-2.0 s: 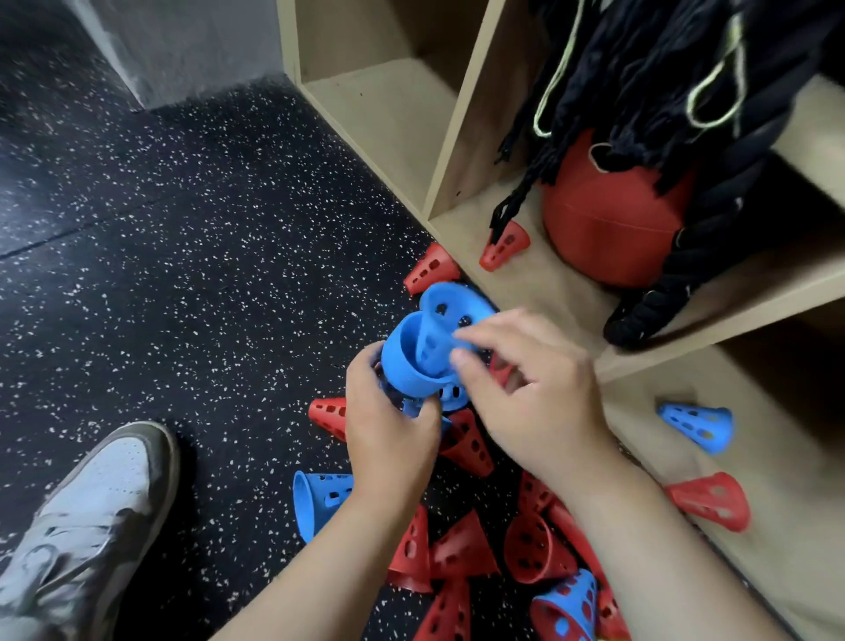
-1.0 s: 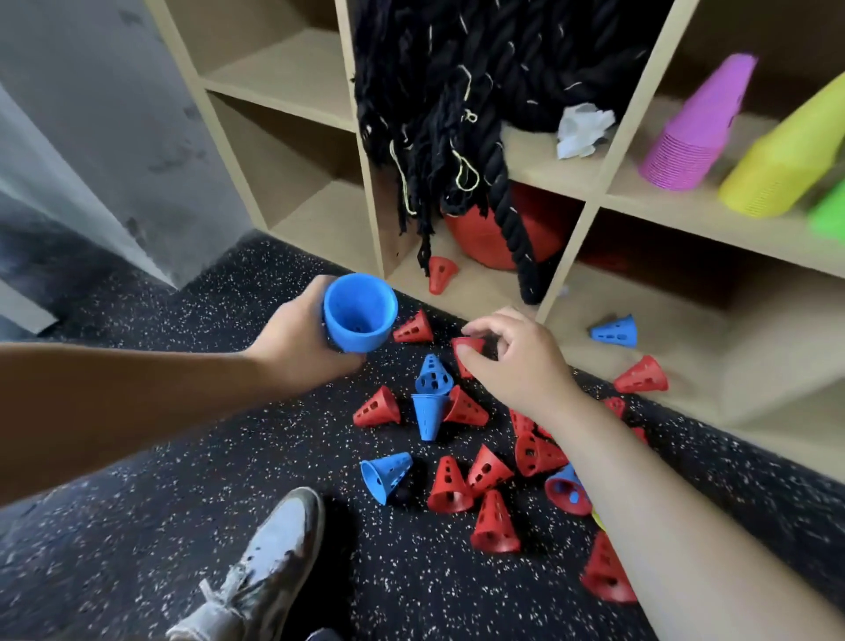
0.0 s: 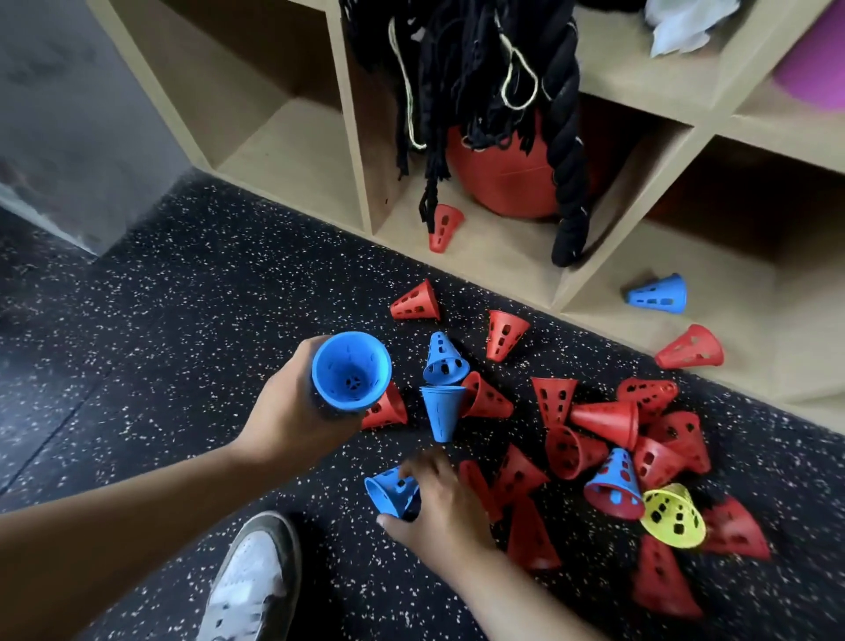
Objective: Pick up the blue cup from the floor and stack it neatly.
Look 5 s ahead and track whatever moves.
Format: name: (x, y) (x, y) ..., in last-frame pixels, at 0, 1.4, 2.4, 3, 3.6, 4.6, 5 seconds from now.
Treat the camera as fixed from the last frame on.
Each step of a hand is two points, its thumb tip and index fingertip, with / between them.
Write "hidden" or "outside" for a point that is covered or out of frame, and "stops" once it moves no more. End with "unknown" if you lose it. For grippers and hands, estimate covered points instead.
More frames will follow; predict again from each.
stack of blue cups: (350, 373) (419, 367) (366, 353) (418, 358) (387, 347) (448, 324) (547, 299)
blue perforated cup: (392, 492) (425, 358) hidden hidden hidden hidden hidden
blue perforated cup: (442, 411) (442, 411) (438, 411) (500, 369) (389, 340) hidden hidden
blue perforated cup: (444, 359) (444, 359) (444, 359) (444, 359) (444, 359) (502, 301) hidden
left hand: (365, 412)/(347, 345) (414, 411)/(423, 340) (375, 394)/(364, 335) (411, 395)/(417, 342) (388, 386)/(387, 331) (451, 360)/(450, 308) (537, 338)/(544, 283)
right hand: (379, 507)/(395, 466) (470, 336)/(468, 317) (452, 408)/(442, 377) (522, 390)/(526, 387) (464, 367)/(464, 352) (542, 307)/(535, 281) (677, 315)/(674, 298)

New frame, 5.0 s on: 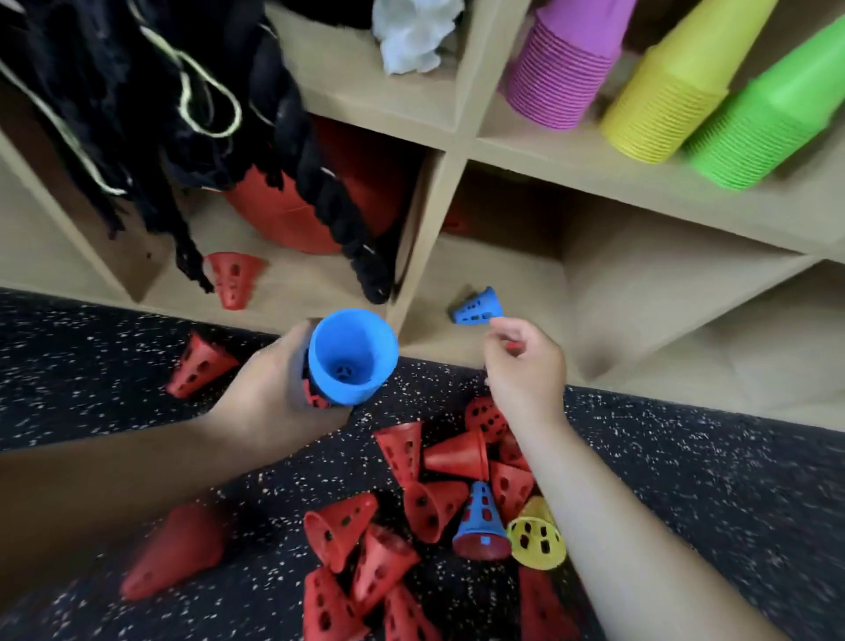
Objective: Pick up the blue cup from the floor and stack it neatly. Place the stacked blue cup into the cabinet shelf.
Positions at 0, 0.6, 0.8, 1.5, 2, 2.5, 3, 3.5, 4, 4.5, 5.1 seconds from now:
stack of blue cups: (351, 357) (406, 338) (393, 342) (406, 389) (397, 489) (406, 509) (405, 511) (403, 497) (464, 442) (702, 363) outside
blue perforated cup: (478, 308) (474, 307) (479, 274) hidden hidden hidden hidden hidden hidden hidden hidden
blue perforated cup: (481, 521) (481, 521) (481, 521) (481, 521) (491, 543) (514, 491) (410, 482) hidden hidden hidden hidden
red perforated cup: hidden hidden hidden (485, 559) (496, 560) (586, 525) (576, 484) (475, 595) (470, 585) (465, 576) (465, 576)
left hand: (351, 406)/(342, 339) (408, 379)/(396, 325) (394, 386)/(383, 328) (401, 439)/(390, 375) (392, 543)/(382, 466) (390, 563)/(385, 490) (394, 563)/(390, 480) (393, 544)/(390, 472) (473, 515)/(457, 456) (805, 332)/(679, 307) (805, 161)/(791, 156)
right hand: (488, 340)/(482, 323) (488, 310)/(484, 305) (503, 289)/(497, 280) (526, 483)/(521, 469) (516, 527)/(516, 518) (614, 505)/(597, 491) (613, 491)/(598, 489) (481, 606)/(492, 599) (461, 576)/(533, 471) (661, 459)/(753, 387) outside

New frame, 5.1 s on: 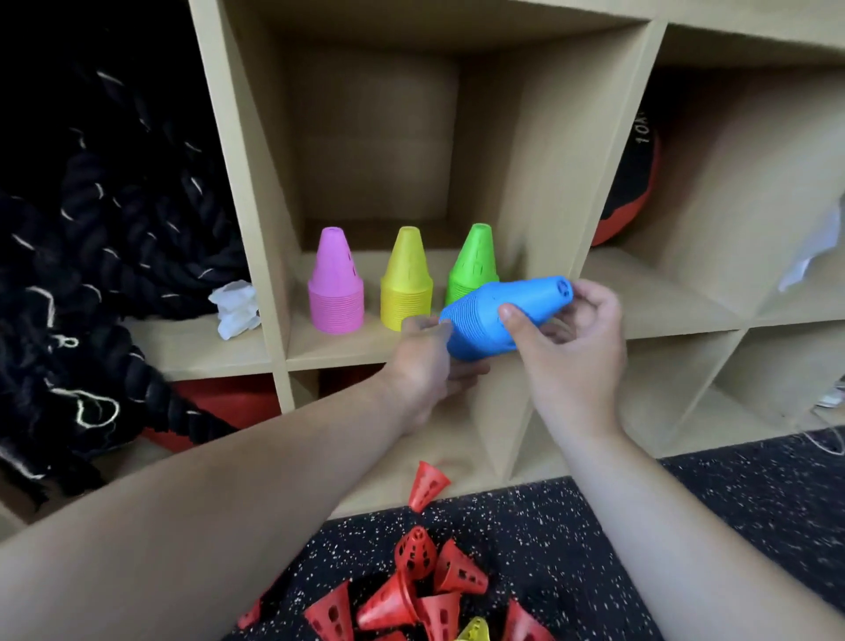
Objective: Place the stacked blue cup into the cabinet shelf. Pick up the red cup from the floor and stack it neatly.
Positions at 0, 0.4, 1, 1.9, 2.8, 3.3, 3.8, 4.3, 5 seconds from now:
stack of blue cups: (502, 317) (500, 292) (494, 276) (484, 297) (484, 297) (484, 297) (484, 297) (484, 297) hidden
yellow perforated cup: (474, 630) (474, 630) (474, 630) (474, 630) (421, 554) (437, 435) (424, 217) (400, 259) hidden
stack of green cups: (473, 264) (472, 267) (451, 265) (451, 265) (451, 265) (451, 265) (451, 265) (451, 265) hidden
left hand: (449, 327)/(452, 321) (512, 339)/(477, 312) (493, 317)/(472, 315) (433, 562)/(415, 492) (395, 530)/(419, 550) (451, 422)/(435, 391) (389, 253)/(368, 213) (333, 317)/(327, 266) outside/(106, 579)
right hand: (508, 307)/(564, 285) (504, 267)/(538, 243) (492, 268)/(514, 223) (491, 627)/(484, 563) (457, 556)/(449, 542) (432, 452)/(445, 406) (416, 222)/(432, 197) (397, 272)/(424, 230) (214, 612)/(213, 575)

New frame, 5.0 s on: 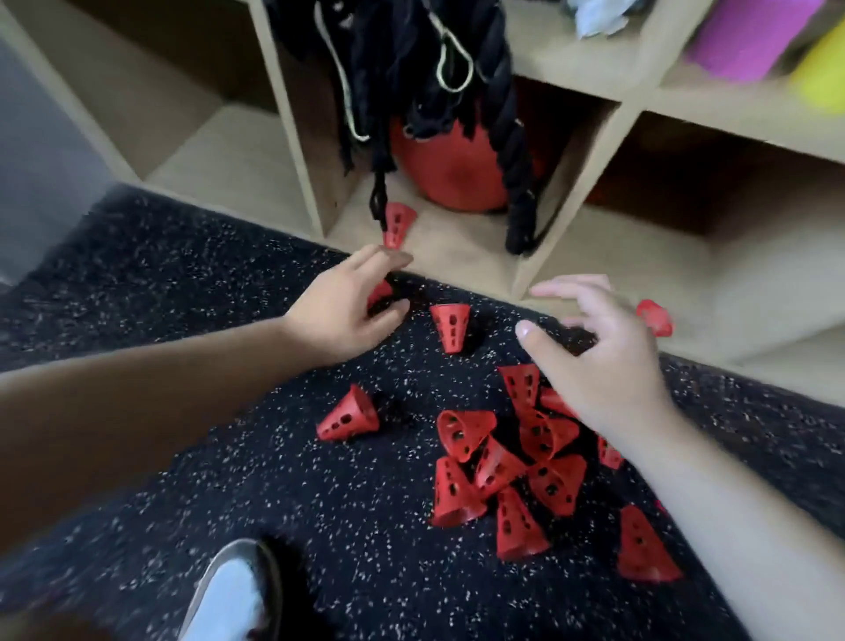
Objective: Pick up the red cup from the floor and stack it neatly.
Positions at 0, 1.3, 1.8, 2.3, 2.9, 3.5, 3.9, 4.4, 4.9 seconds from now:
red perforated cup: (380, 291) (352, 270) (345, 260) (369, 299) (384, 378) (365, 332) (351, 313) (362, 315) (377, 338)
red perforated cup: (397, 223) (388, 225) (384, 227) (410, 281) (404, 370) (378, 325) (361, 307) (369, 311) hidden
red perforated cup: (450, 326) (450, 326) (450, 326) (450, 326) (450, 326) (450, 326) (450, 326) (451, 348) (389, 319)
left hand: (405, 303)/(407, 258) (355, 286)/(352, 249) (347, 282)/(340, 240) (393, 333)/(382, 276) (411, 406)/(399, 345) (379, 361)/(365, 304) (368, 340)/(352, 293) (372, 343)/(362, 298) (391, 368)/(376, 319)
right hand: (524, 327)/(528, 296) (379, 237)/(389, 219) (397, 221)/(395, 220) (436, 291)/(429, 282) (411, 403)/(411, 367) (440, 339)/(436, 325) (470, 321)/(475, 292) (464, 329)/(465, 329) (404, 342)/(403, 328)

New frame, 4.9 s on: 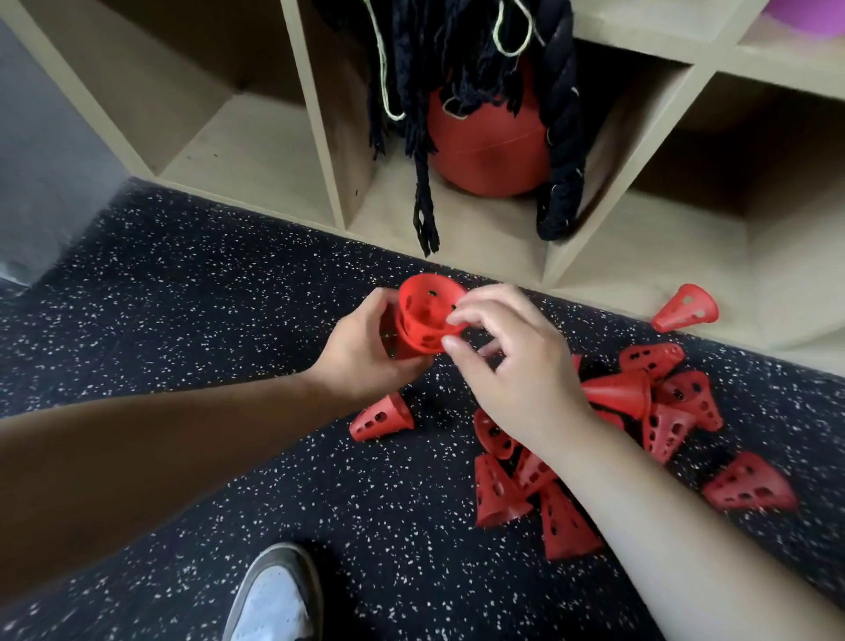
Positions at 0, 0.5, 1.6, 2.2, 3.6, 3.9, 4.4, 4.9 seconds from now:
red perforated cup: (417, 330) (374, 329) (460, 374) (469, 383) (522, 396) (518, 390) (530, 398) (541, 408)
red perforated cup: (432, 309) (380, 321) hidden hidden hidden hidden hidden hidden
red perforated cup: (382, 418) (381, 414) (462, 366) hidden hidden hidden hidden hidden
red perforated cup: (494, 432) (494, 432) (502, 427) (567, 369) hidden hidden hidden hidden
red perforated cup: (496, 493) (496, 493) (496, 493) (496, 493) (514, 384) hidden hidden hidden
red perforated cup: (533, 472) (533, 472) (533, 472) (533, 472) (533, 472) (537, 462) (609, 361) (535, 402)
left hand: (433, 362)/(415, 311) (386, 359)/(366, 310) (465, 412)/(451, 354) (469, 419)/(462, 356) (514, 438)/(508, 370) (518, 432)/(509, 363) (520, 439)/(520, 372) (535, 450)/(533, 383)
right hand: (454, 334)/(453, 318) (397, 422)/(401, 408) (510, 432)/(530, 422) (617, 366)/(618, 347) (603, 389)/(597, 373) (560, 455)/(562, 445) (648, 399)/(651, 386) (569, 542)/(569, 502)

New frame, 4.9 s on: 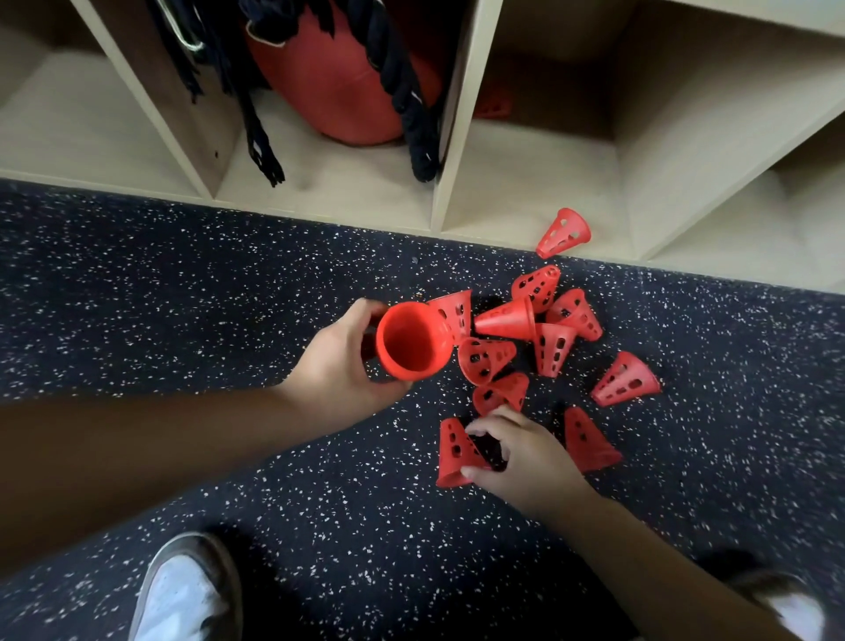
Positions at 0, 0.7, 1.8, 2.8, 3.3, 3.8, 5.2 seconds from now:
red perforated cup: (411, 342) (402, 341) (392, 296) (434, 312) (440, 330) (462, 344) (546, 384)
red perforated cup: (459, 455) (493, 309) hidden hidden hidden hidden hidden
red perforated cup: (454, 315) (454, 315) (460, 289) (443, 308) hidden hidden hidden
red perforated cup: (485, 359) (485, 359) (485, 359) (496, 369) (504, 367) (573, 324) hidden
left hand: (411, 384)/(398, 319) (400, 381)/(390, 314) (400, 328)/(380, 281) (434, 356)/(419, 296) (435, 374)/(429, 308) (468, 381)/(451, 326) (549, 418)/(531, 371)
right hand: (461, 463)/(461, 428) (538, 316)/(529, 310) (484, 286)/(482, 284) (496, 369)/(508, 354) (503, 374)/(514, 356) (604, 321)/(605, 309) (652, 451)/(633, 411)

